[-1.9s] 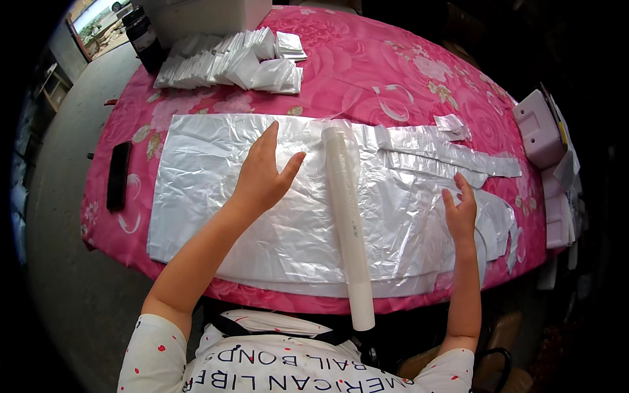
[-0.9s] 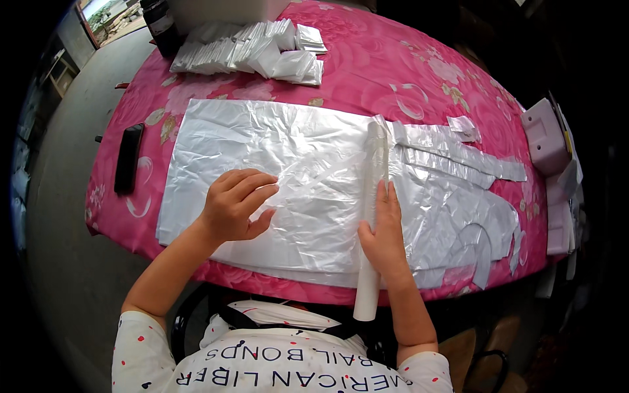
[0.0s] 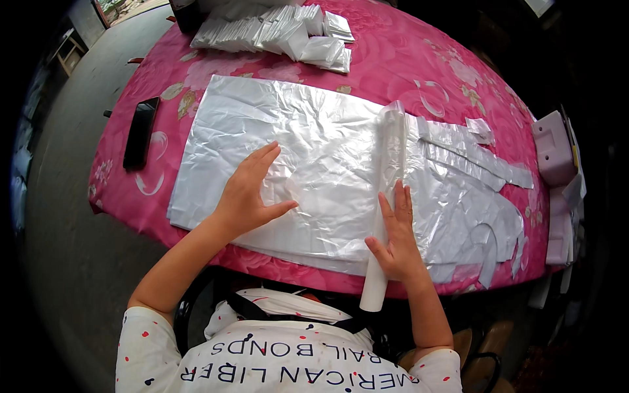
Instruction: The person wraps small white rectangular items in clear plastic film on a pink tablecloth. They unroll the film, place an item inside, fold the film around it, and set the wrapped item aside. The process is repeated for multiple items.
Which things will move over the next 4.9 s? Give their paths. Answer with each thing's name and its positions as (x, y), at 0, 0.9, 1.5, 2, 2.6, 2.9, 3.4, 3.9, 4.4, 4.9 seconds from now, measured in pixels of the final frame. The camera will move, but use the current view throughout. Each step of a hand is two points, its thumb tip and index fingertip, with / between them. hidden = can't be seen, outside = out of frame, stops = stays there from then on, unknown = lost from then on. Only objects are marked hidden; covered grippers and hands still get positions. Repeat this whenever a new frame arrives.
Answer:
white plastic tube: (385, 209) (388, 210) (388, 210) (390, 212) (345, 205) (281, 191) (231, 174) (224, 186) (250, 176) (279, 197)
translucent plastic bag: (305, 182) (299, 178) (293, 175) (309, 177) (300, 171) (265, 165) (239, 148) (245, 150) (263, 140) (295, 160)
left hand: (289, 202)/(283, 151) (188, 175)/(186, 166) (254, 181)/(254, 151) (330, 187)/(320, 186) (262, 203)/(256, 215) (209, 213)/(211, 227) (228, 254)/(206, 224) (207, 291)/(242, 258) (263, 273)/(255, 249) (259, 305)/(283, 276)
right hand: (366, 239)/(381, 193) (319, 205)/(330, 155) (288, 222)/(289, 173) (380, 235)/(386, 203) (299, 262)/(283, 219) (306, 229)/(288, 191) (212, 209)/(200, 175) (240, 138)/(234, 122) (258, 184)/(260, 159) (282, 242)/(273, 204)

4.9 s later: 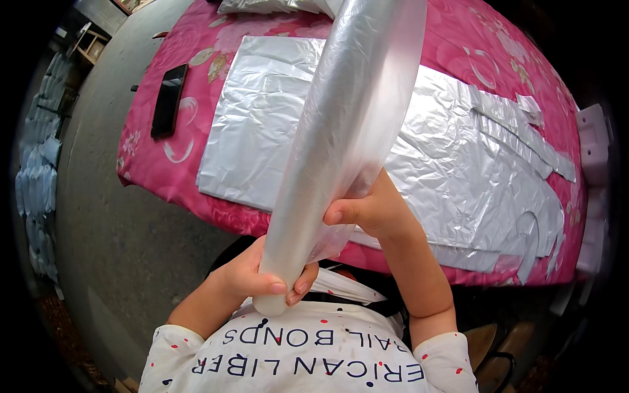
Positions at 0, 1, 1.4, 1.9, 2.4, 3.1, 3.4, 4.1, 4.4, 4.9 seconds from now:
white plastic tube: (319, 157) (306, 169) (318, 198) (304, 212) (282, 237) (374, 161) (374, 161) (420, 172) (396, 126) (407, 84)
translucent plastic bag: (339, 118) (317, 147) (335, 182) (323, 192) (435, 148) (399, 132) (392, 130) (375, 178) (375, 169) (376, 170)
left hand: (289, 286)/(319, 252) (281, 231)/(289, 224) (281, 268)/(280, 257) (265, 269)/(280, 266) (232, 285)/(244, 266) (353, 239)/(372, 193) (352, 262)/(374, 210) (349, 265)/(374, 229) (348, 255)/(375, 237) (334, 252)/(357, 241)
right hand: (321, 214)/(312, 168) (327, 212)/(345, 162) (282, 240)/(288, 219) (373, 129)/(376, 140) (495, 114)/(494, 121) (427, 92)/(430, 99) (413, 115)/(423, 92) (442, 203)/(449, 167) (410, 147)/(407, 112) (396, 216)/(373, 187)

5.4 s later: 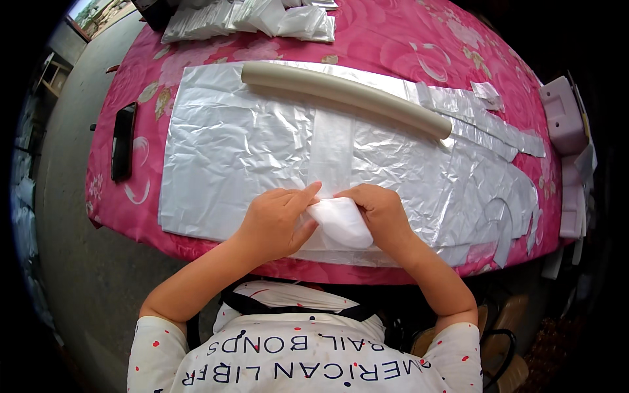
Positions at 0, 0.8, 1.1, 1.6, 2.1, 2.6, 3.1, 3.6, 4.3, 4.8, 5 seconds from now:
translucent plastic bag: (332, 182) (331, 168) (333, 162) (341, 194) (343, 166) (348, 166) (339, 164) (283, 247) (319, 86) (355, 40) (355, 37)
left hand: (314, 223)/(316, 185) (319, 200)/(327, 161) (313, 195)/(329, 170) (310, 225)/(336, 207) (324, 176)/(314, 138) (361, 202)/(346, 141) (313, 205)/(301, 161) (261, 287)/(270, 282) outside unknown
right hand: (342, 203)/(339, 195) (343, 193)/(341, 160) (355, 188)/(340, 168) (357, 224)/(347, 208) (355, 170)/(359, 187) (353, 168)/(360, 184) (345, 177)/(346, 136) (279, 280)/(294, 199) (332, 87)/(330, 91) (365, 41)/(382, 34) (372, 61)/(385, 48)

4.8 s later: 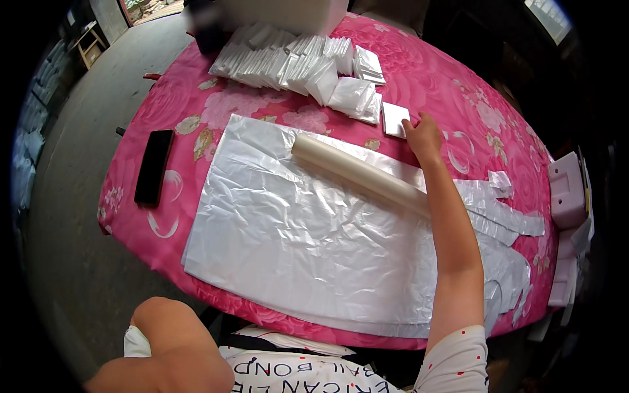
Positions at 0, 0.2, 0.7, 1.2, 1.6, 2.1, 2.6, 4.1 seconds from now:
white plastic tube: (368, 177) (368, 177) (368, 262) (390, 280) (395, 280) (404, 284) (404, 281) (410, 286)
translucent plastic bag: (354, 236) (354, 236) (354, 236) (410, 251) (435, 268) (367, 252) (373, 252) (419, 226)
right hand: (405, 122)/(420, 116) (409, 147)/(422, 134) (393, 310)/(400, 279) (500, 274)/(504, 265) (486, 280)/(490, 279) (385, 346)/(403, 338) (377, 346)/(383, 343) (485, 165)/(473, 134)

